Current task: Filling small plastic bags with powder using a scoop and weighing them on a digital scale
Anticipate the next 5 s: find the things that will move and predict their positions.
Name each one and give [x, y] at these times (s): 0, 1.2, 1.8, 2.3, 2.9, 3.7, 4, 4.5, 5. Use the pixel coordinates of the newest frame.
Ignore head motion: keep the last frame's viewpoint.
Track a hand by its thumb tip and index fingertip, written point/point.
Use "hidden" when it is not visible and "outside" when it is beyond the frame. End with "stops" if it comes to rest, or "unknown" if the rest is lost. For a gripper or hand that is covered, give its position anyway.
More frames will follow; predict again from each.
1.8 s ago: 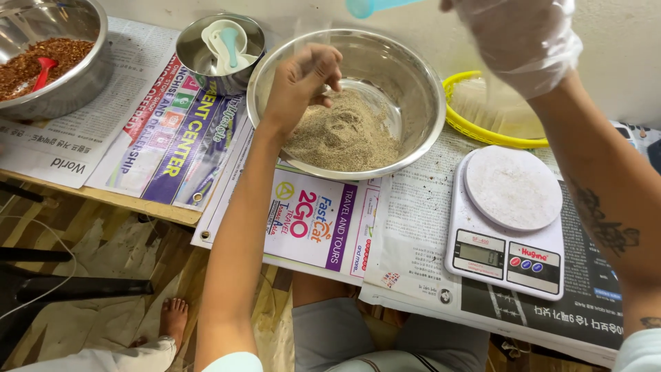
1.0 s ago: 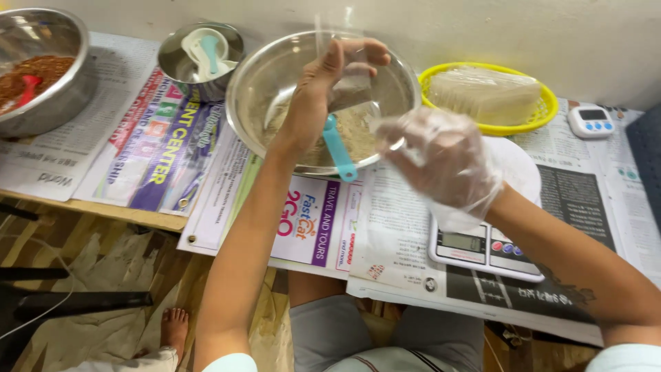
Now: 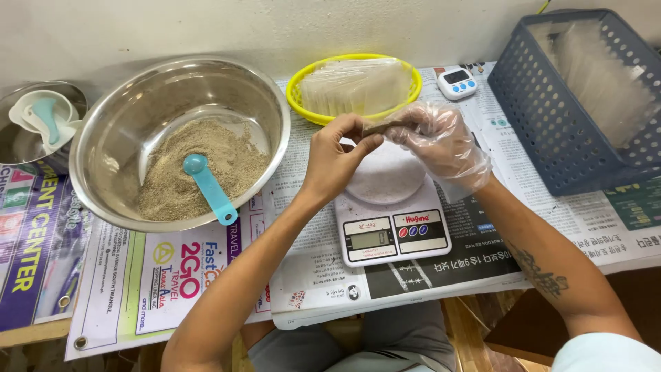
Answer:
small clear plastic bag: [386, 120] [371, 146] [373, 141] [381, 152] [378, 150] [378, 150] [378, 150] [378, 150] [357, 167]
left hand: [383, 135]/[372, 137] [376, 145]/[373, 145] [371, 147]/[369, 145] [352, 137]/[342, 120] [358, 150]/[351, 137] [355, 146]/[350, 136] [355, 144]/[348, 135] [377, 146]/[351, 126] [348, 167]/[345, 154]
right hand: [378, 128]/[381, 128] [381, 146]/[383, 140] [393, 142]/[388, 136] [392, 151]/[392, 123] [391, 152]/[393, 128] [412, 130]/[411, 119] [411, 131]/[409, 125] [406, 138]/[404, 135] [404, 141]/[401, 140]

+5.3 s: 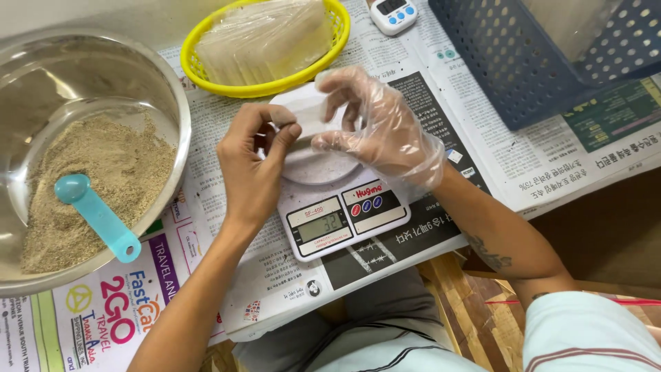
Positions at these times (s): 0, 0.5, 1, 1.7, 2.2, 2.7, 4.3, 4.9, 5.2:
small clear plastic bag: [303, 131] [313, 110] [311, 123] [619, 3] outside [588, 46] hidden hidden hidden
left hand: [297, 124]/[291, 124] [309, 123]/[286, 98] [312, 135]/[300, 128] outside outside [574, 13]/[579, 6] unknown
right hand: [315, 145]/[316, 94] [319, 124]/[318, 109] [320, 135]/[314, 124] [605, 25]/[609, 11] outside [615, 71]/[598, 69] [500, 74]/[462, 35] [352, 79]/[337, 65] [354, 65]/[339, 66]

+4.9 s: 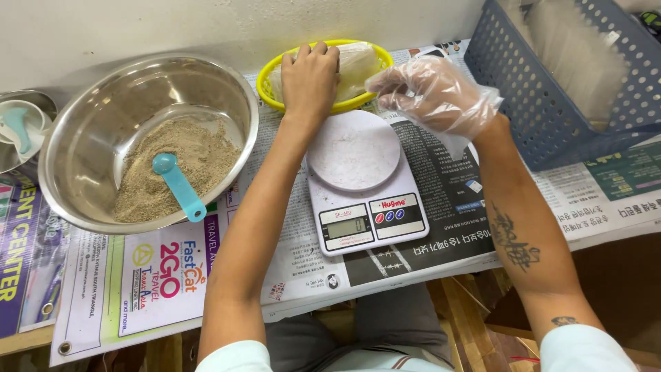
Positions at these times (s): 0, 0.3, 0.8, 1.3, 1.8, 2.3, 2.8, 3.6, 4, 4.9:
small clear plastic bag: [349, 64] [347, 65] [330, 127] [321, 136] [321, 141] [320, 135] [324, 141] [319, 148] [318, 150] [324, 148]
left hand: [335, 73]/[332, 66] [326, 73]/[319, 72] [316, 129]/[309, 131] [318, 133]/[319, 135] [318, 134]/[318, 156] [325, 138]/[320, 154] [329, 147]/[318, 150] [322, 158]/[320, 130] [317, 153]/[316, 137] [317, 145]/[317, 135]
right hand: [383, 101]/[373, 89] [387, 91]/[375, 90] [343, 125]/[341, 120] [331, 139]/[332, 136] [331, 130]/[332, 107] [328, 132]/[328, 107] [325, 144]/[330, 136] [321, 150]/[316, 147] [314, 170]/[312, 160] [314, 167]/[302, 131]

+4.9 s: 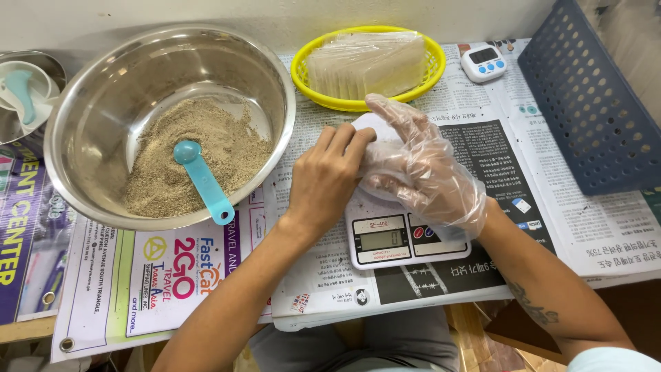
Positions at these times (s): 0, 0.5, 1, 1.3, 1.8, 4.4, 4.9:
light blue measuring scoop: [203, 181] [203, 181] [203, 181] [203, 181] [203, 181] [238, 84] [228, 103]
small clear plastic bag: [376, 156] [369, 156] [369, 158] [361, 155] [379, 139] [118, 102] [126, 104]
left hand: [365, 150]/[369, 140] [355, 145]/[362, 136] [359, 150]/[357, 139] [349, 154]/[359, 137] [386, 156]/[365, 142] [140, 118]/[126, 107] [145, 125]/[132, 110]
right hand: [365, 177]/[356, 135] [374, 167]/[365, 151] [382, 176]/[379, 164] [375, 177]/[369, 149] [415, 132]/[418, 117] [228, 69]/[246, 82] [221, 89]/[219, 96]

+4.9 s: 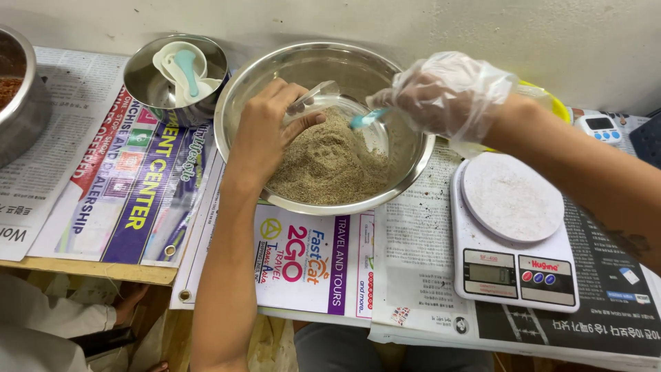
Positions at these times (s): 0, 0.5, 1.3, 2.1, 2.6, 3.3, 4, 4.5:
light blue measuring scoop: [374, 116] [386, 123] [404, 132] [365, 72] [362, 61] [358, 57] [355, 51] [379, 30]
small clear plastic bag: [313, 98] [317, 114] [321, 109] [311, 104] [308, 97] [305, 96] [306, 95] [305, 89]
left hand: [326, 119]/[310, 104] [321, 121]/[316, 108] [330, 129]/[314, 89] [336, 131]/[318, 101] [338, 129]/[312, 98] [336, 119]/[315, 112] [323, 112]/[335, 99] [290, 88]/[323, 91]
right hand: [388, 103]/[374, 108] [403, 113]/[386, 118] [437, 109]/[415, 104] [415, 50]/[392, 52] [407, 34]/[385, 33] [407, 30]/[381, 28] [407, 22]/[383, 21] [438, 17]/[419, 12]

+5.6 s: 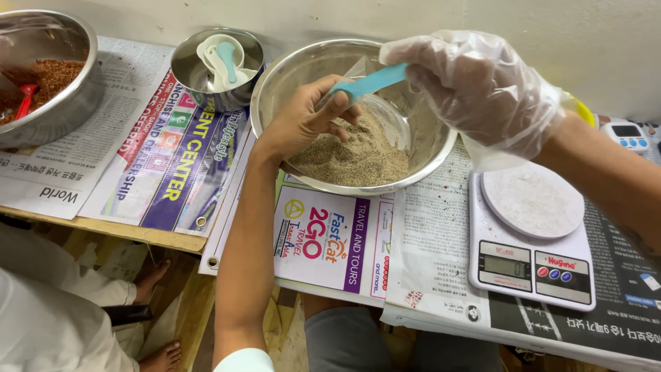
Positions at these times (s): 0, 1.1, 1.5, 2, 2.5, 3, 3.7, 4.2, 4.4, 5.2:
light blue measuring scoop: [368, 84] [363, 75] [356, 72] [364, 92] [413, 58] [362, 140] [356, 150] stops
small clear plastic bag: [342, 93] [339, 75] [335, 77] [335, 92] [285, 57] [297, 69] [450, 75] [590, 142] [593, 153] [545, 163]
left hand: [345, 96]/[362, 100] [309, 59]/[335, 54] [303, 60]/[329, 53] [315, 65]/[338, 66] [260, 68]/[269, 54] [277, 74]/[284, 70] [435, 106]/[434, 95] [580, 172]/[574, 141] [574, 181]/[583, 152] [535, 181]/[546, 149]
right hand: [411, 58]/[390, 50] [403, 68]/[391, 65] [395, 63]/[387, 59] [403, 94]/[396, 94] [452, 68]/[449, 72] [416, 136]/[395, 140] [476, 109]/[475, 96] [605, 164]/[603, 158] [605, 180]/[607, 165] [561, 172]/[561, 168]

